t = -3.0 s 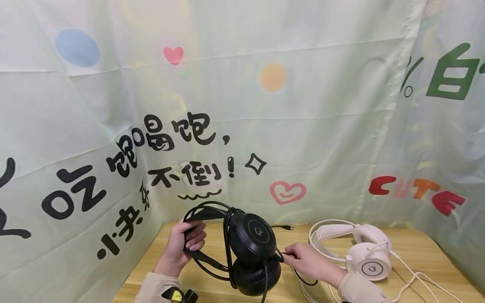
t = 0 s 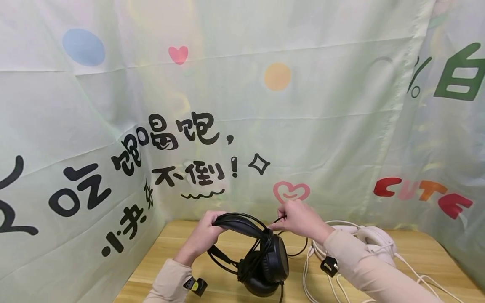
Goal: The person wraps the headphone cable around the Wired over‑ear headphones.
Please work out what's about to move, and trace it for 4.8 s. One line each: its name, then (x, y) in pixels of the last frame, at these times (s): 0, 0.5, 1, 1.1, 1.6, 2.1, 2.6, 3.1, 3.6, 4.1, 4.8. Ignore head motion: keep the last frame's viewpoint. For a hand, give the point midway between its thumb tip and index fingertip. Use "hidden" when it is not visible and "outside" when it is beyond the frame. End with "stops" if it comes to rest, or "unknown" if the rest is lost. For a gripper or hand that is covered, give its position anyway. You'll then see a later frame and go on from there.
black wired over-ear headphones: (255, 253) (254, 250) (252, 247) (252, 247) (250, 246) (247, 245) (245, 242) (240, 240) (237, 236) (235, 229) (227, 226)
left hand: (236, 228) (230, 227) (227, 226) (226, 227) (226, 230) (226, 228) (224, 227) (221, 226) (219, 222) (214, 216) (206, 214)
right hand: (282, 228) (280, 225) (281, 220) (281, 219) (281, 217) (281, 213) (281, 210) (281, 209) (281, 209) (284, 205) (289, 204)

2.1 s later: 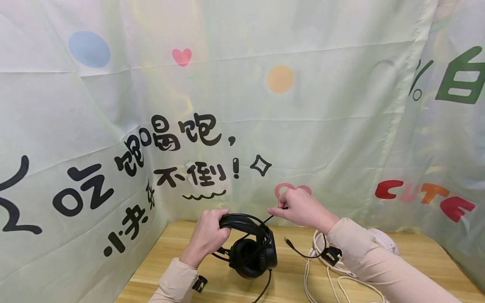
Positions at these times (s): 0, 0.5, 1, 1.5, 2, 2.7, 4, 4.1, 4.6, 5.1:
black wired over-ear headphones: (249, 246) (246, 244) (242, 242) (239, 237) (236, 230) (229, 227) (229, 222) (229, 221) (226, 220) (228, 216)
left hand: (227, 229) (225, 228) (223, 227) (220, 223) (216, 217) (208, 214) (203, 212) (203, 212) (195, 212) (195, 209)
right hand: (282, 215) (282, 212) (282, 210) (283, 210) (285, 206) (291, 206) (294, 213) (295, 215) (285, 225) (279, 246)

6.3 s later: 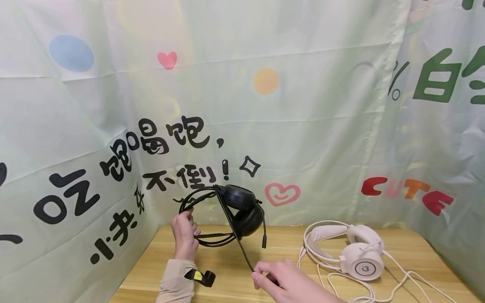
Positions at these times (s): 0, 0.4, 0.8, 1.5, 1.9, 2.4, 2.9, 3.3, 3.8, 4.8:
black wired over-ear headphones: (226, 214) (228, 212) (230, 211) (235, 211) (237, 212) (235, 216) (235, 220) (235, 227) (234, 235) (239, 254)
left hand: (193, 215) (195, 213) (196, 212) (200, 212) (201, 212) (198, 214) (197, 217) (197, 220) (197, 225) (202, 236)
right hand: (259, 285) (258, 286) (260, 284) (263, 280) (265, 276) (268, 272) (273, 269) (278, 266) (284, 260) (294, 255)

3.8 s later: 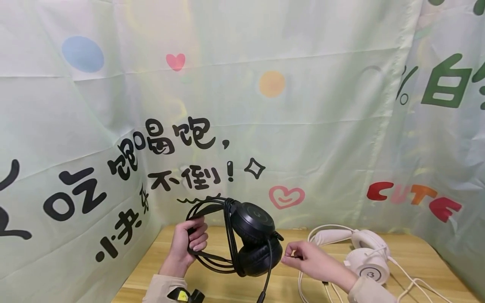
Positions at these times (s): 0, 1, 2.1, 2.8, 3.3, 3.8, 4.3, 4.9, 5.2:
black wired over-ear headphones: (239, 237) (243, 256) (249, 266) (254, 266) (258, 268) (260, 269) (261, 270) (259, 268) (257, 267)
left hand: (202, 226) (206, 237) (216, 246) (222, 245) (230, 245) (231, 247) (233, 247) (230, 245) (228, 244)
right hand: (289, 263) (298, 258) (301, 250) (293, 239) (284, 233) (275, 230) (269, 226) (271, 230) (271, 231)

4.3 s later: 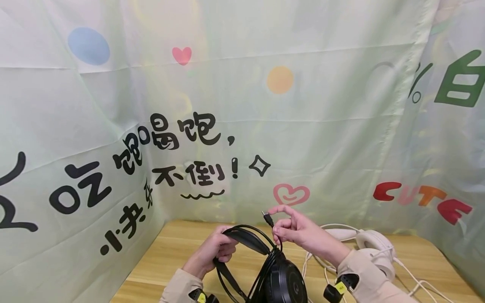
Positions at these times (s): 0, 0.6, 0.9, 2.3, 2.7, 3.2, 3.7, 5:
black wired over-ear headphones: (265, 268) (264, 267) (262, 266) (262, 268) (260, 265) (259, 265) (258, 264) (241, 247)
left hand: (237, 244) (234, 242) (232, 241) (243, 243) (243, 239) (245, 235) (243, 238) (220, 228)
right hand: (274, 225) (275, 229) (276, 229) (273, 240) (268, 232) (257, 240) (258, 247) (273, 257)

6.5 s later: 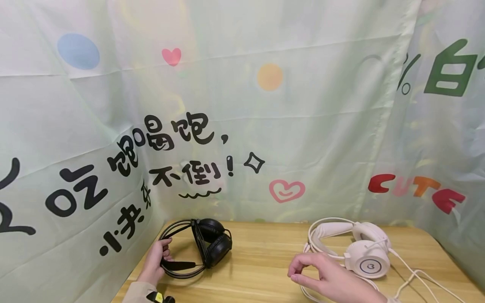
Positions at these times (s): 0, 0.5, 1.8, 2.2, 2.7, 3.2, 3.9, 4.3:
black wired over-ear headphones: (199, 247) (194, 248) (193, 251) (192, 252) (191, 255) stops
left hand: (171, 244) (171, 248) (169, 259) (166, 261) (164, 268) (161, 263) (162, 247) (173, 235)
right hand: (297, 281) (300, 287) (304, 293) (305, 294) (308, 295) (310, 297) (317, 298) (330, 287)

